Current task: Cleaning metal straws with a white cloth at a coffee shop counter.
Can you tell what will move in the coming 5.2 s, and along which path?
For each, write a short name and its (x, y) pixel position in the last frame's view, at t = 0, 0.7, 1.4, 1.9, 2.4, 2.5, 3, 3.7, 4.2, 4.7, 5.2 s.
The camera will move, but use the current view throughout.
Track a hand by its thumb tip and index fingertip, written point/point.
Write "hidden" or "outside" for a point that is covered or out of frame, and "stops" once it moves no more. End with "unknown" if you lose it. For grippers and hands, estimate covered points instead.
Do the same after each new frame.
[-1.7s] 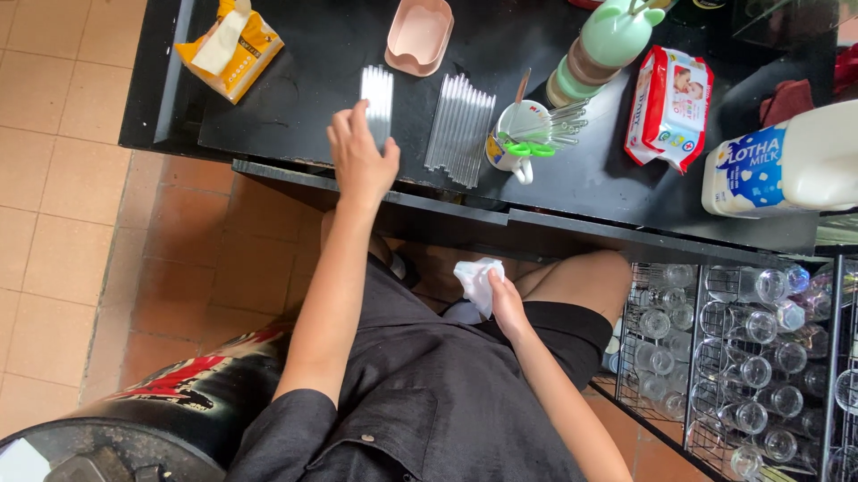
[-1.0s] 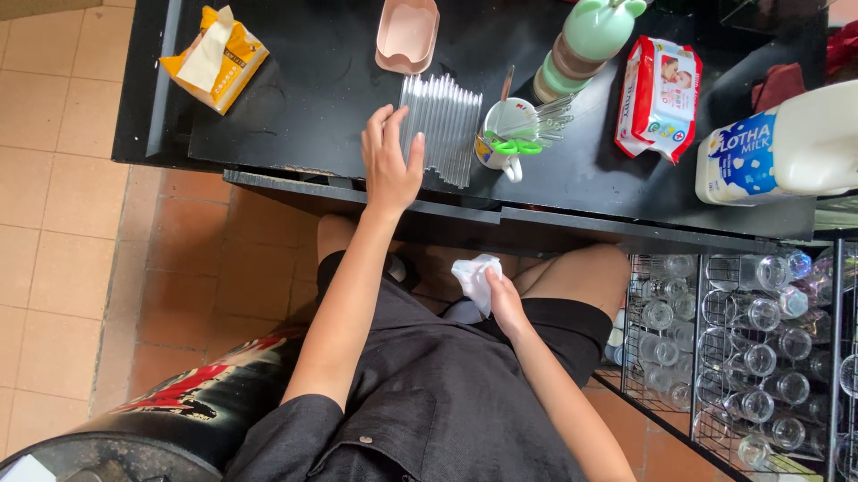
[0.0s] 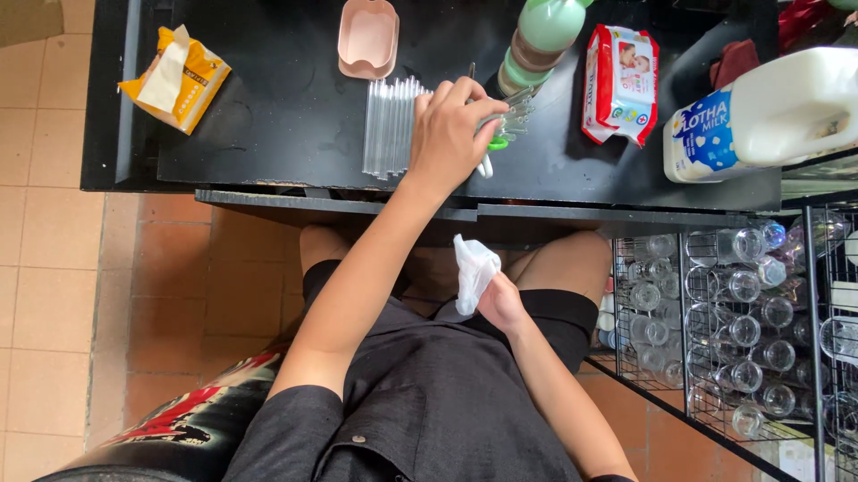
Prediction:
white cloth: (473, 270) (476, 269) (480, 252) (483, 253) (488, 251) (484, 250) (472, 255) (456, 261) (437, 278) stops
shiny straw: (503, 110) (469, 250) (468, 269) (471, 266) (471, 265) (470, 265) (463, 273) (449, 280) (429, 270) (418, 264) (426, 265)
left hand: (498, 124)/(503, 109) (432, 267)/(422, 264) (443, 287)/(449, 283) (438, 284)/(443, 279) (440, 288)/(445, 283) (440, 288)/(444, 282) (441, 290)/(444, 284) (439, 284)/(440, 283) (417, 260)/(421, 253) (396, 245)/(394, 239) (409, 253)/(412, 246)
right hand: (485, 265)/(467, 257) (497, 268)/(470, 257) (479, 254)/(474, 254) (484, 255)/(479, 253) (489, 252)/(484, 256) (483, 255)/(480, 254) (477, 255)/(473, 257) (454, 268)/(448, 266) (441, 278)/(436, 288) (437, 284)/(440, 292) (441, 278)/(443, 287)

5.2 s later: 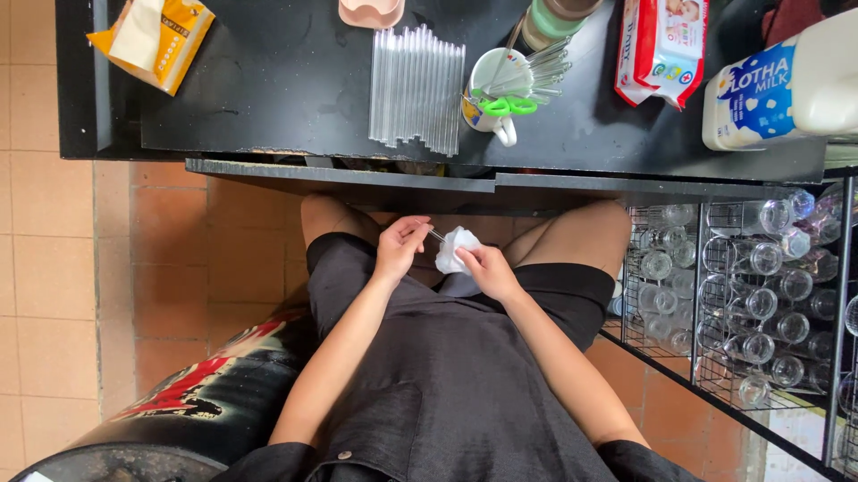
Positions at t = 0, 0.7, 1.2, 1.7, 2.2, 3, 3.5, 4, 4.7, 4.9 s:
white cloth: (456, 249) (455, 248) (455, 245) (455, 251) (449, 252) (455, 250) (477, 231) (515, 224) (496, 224) (470, 238)
shiny straw: (441, 238) (445, 241) (434, 235) (437, 238) (437, 240) (449, 229) (491, 227) (483, 236) (473, 237) (488, 232)
left hand: (423, 226)/(427, 218) (438, 238)/(441, 230) (418, 225)/(418, 218) (421, 228)/(423, 222) (428, 231)/(431, 223) (440, 236)/(442, 220) (454, 253)/(454, 248) (454, 252)/(456, 252) (442, 245)/(447, 256) (449, 252)/(454, 257)
right hand: (458, 253)/(459, 261) (457, 253)/(455, 252) (457, 254)/(453, 255) (458, 255)/(454, 260) (453, 256)/(450, 256) (455, 255)/(450, 247) (476, 237)/(472, 230) (529, 217)/(514, 213) (495, 228)/(490, 220) (465, 247)/(463, 243)

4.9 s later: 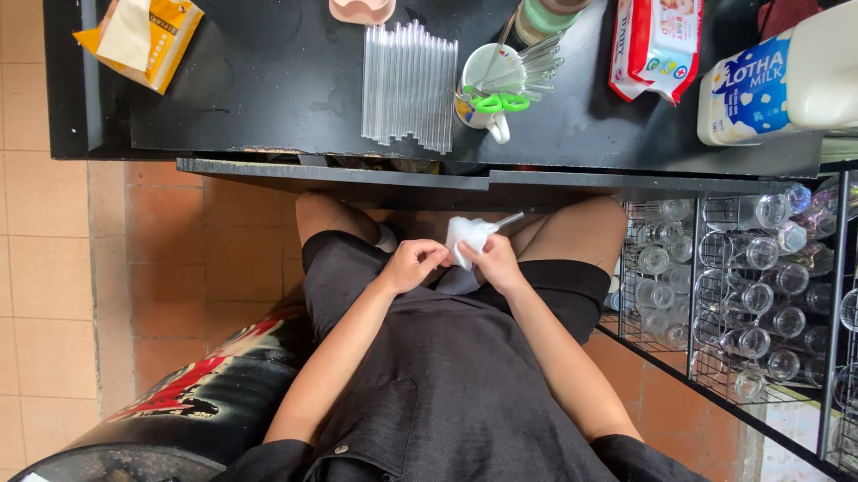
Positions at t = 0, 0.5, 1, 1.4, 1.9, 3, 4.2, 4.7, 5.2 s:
white cloth: (466, 237) (503, 215) (495, 219) (507, 220) (483, 227) (512, 218) (467, 236) (500, 216) (503, 214)
shiny straw: (484, 232) (475, 237) (473, 235) (477, 237) (468, 241) (479, 239) (479, 231) (475, 240) (475, 240)
right hand: (461, 246)/(460, 242) (506, 218)/(499, 218) (496, 223)/(491, 217) (510, 220)/(503, 214) (494, 222)/(490, 217) (513, 216)/(506, 216) (467, 241)/(463, 236) (502, 218)/(495, 215) (501, 218)/(498, 215)

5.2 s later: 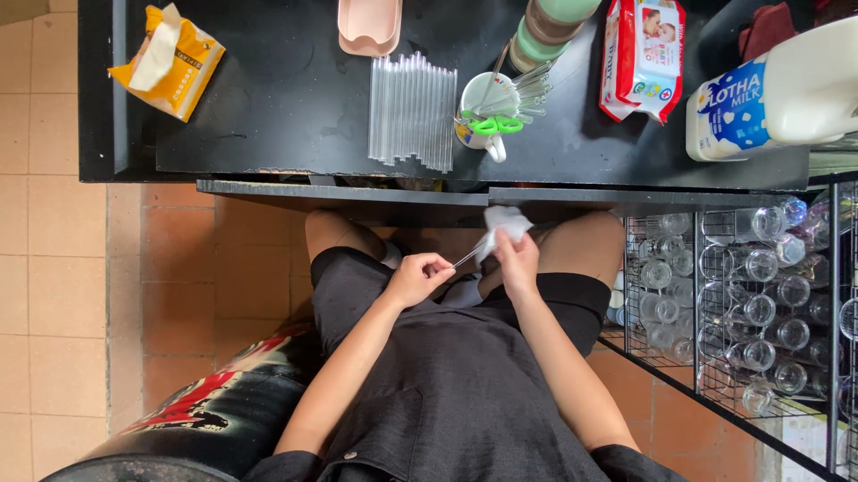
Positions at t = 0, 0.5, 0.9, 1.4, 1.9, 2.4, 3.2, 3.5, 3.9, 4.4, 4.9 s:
white cloth: (503, 226) (470, 243) (456, 259) (450, 264) (455, 264) (452, 266) (448, 265) (449, 261) (447, 276) (448, 278) (445, 271)
shiny straw: (476, 252) (479, 240) (443, 248) (434, 251) (439, 251) (434, 251) (429, 251) (436, 253) stops
left hand: (452, 272)/(451, 271) (454, 274)/(453, 270) (433, 245)/(433, 229) (413, 237)/(414, 230) (416, 237)/(414, 229) (399, 230)/(406, 229) (411, 235)/(415, 228) (422, 241)/(424, 234) (422, 241)/(425, 234) (408, 231)/(410, 224) (417, 235)/(418, 229)
right hand: (501, 230)/(498, 227) (470, 251)/(464, 248) (458, 264)/(453, 263) (453, 268)/(449, 269) (455, 265)/(449, 263) (455, 264)/(453, 269) (473, 245)/(445, 254) (478, 241)/(446, 252) (446, 264)/(439, 256) (448, 267)/(437, 260) (450, 262)/(443, 261)

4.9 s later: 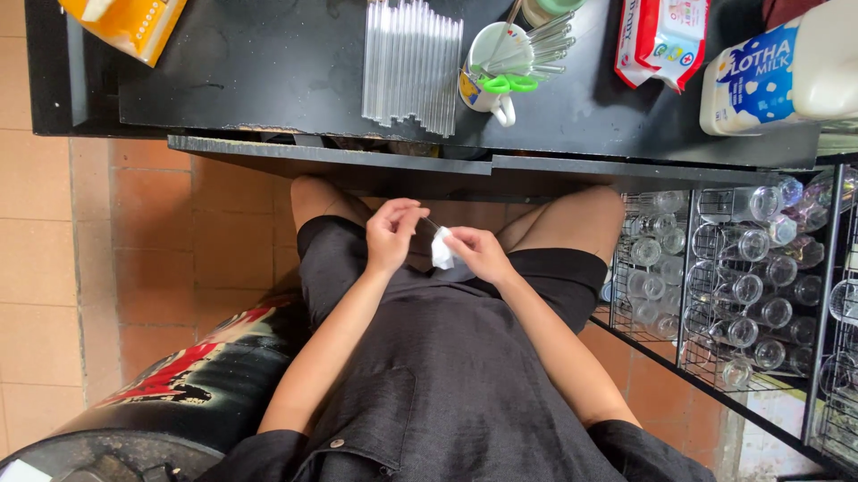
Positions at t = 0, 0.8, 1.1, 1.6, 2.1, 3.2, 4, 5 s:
white cloth: (442, 249) (441, 248) (446, 249) (451, 249) (442, 249) (447, 259) (450, 258) (440, 293)
shiny straw: (434, 225) (431, 229) (423, 219) (437, 225) (443, 232) (444, 236) (430, 224) (437, 255)
left hand: (415, 210)/(416, 204) (417, 214)/(416, 211) (399, 204)/(398, 199) (420, 214)/(420, 211) (441, 232)/(442, 228) (437, 231)/(439, 226) (407, 206)/(408, 200) (428, 242)/(429, 233)
right hand: (447, 240)/(440, 239) (447, 243)/(440, 235) (450, 237)/(452, 245) (452, 236)/(449, 235) (446, 238)/(441, 230) (446, 242)/(442, 237) (448, 244)/(446, 250) (443, 278)/(430, 275)

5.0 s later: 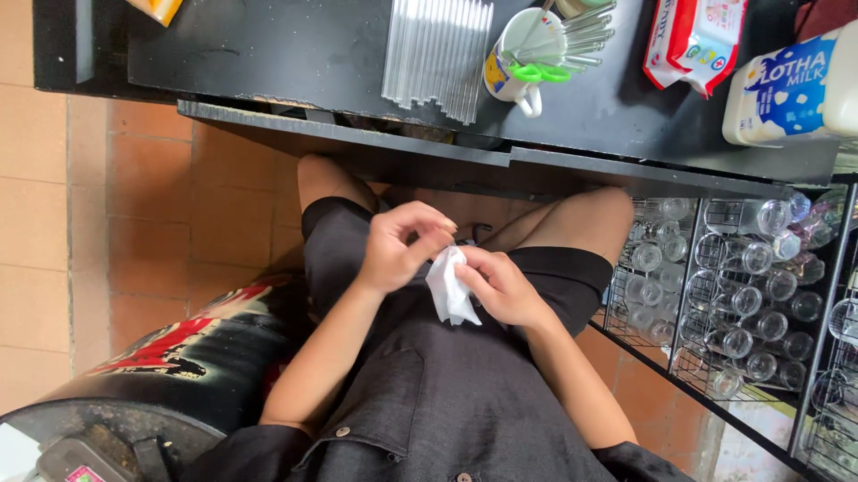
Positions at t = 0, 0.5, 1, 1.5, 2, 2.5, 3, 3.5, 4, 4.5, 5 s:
white cloth: (450, 285) (452, 289) (472, 261) (521, 226) (487, 242) (538, 220) (515, 229) (543, 216) (469, 245) (536, 214) (462, 255)
shiny straw: (450, 246) (429, 236) (478, 231) (516, 226) (518, 223) (504, 232) (510, 226) (506, 231) (500, 216) (493, 238) (482, 210)
left hand: (444, 232)/(444, 223) (403, 205)/(404, 198) (461, 232)/(470, 226) (472, 255)/(484, 260) (467, 254)/(472, 253) (462, 252)/(465, 257) (464, 253)/(468, 259) (464, 252)/(463, 267) (460, 251)/(458, 272) (460, 263)/(458, 268) (443, 244)/(444, 235)
right hand: (455, 270)/(441, 267) (455, 274)/(435, 271) (492, 241)/(477, 237) (537, 218)/(528, 209) (498, 233)/(489, 227) (547, 216)/(544, 204) (518, 224)/(510, 216) (549, 210)/(552, 198) (471, 240)/(464, 228) (543, 210)/(536, 197) (469, 245)/(456, 238)

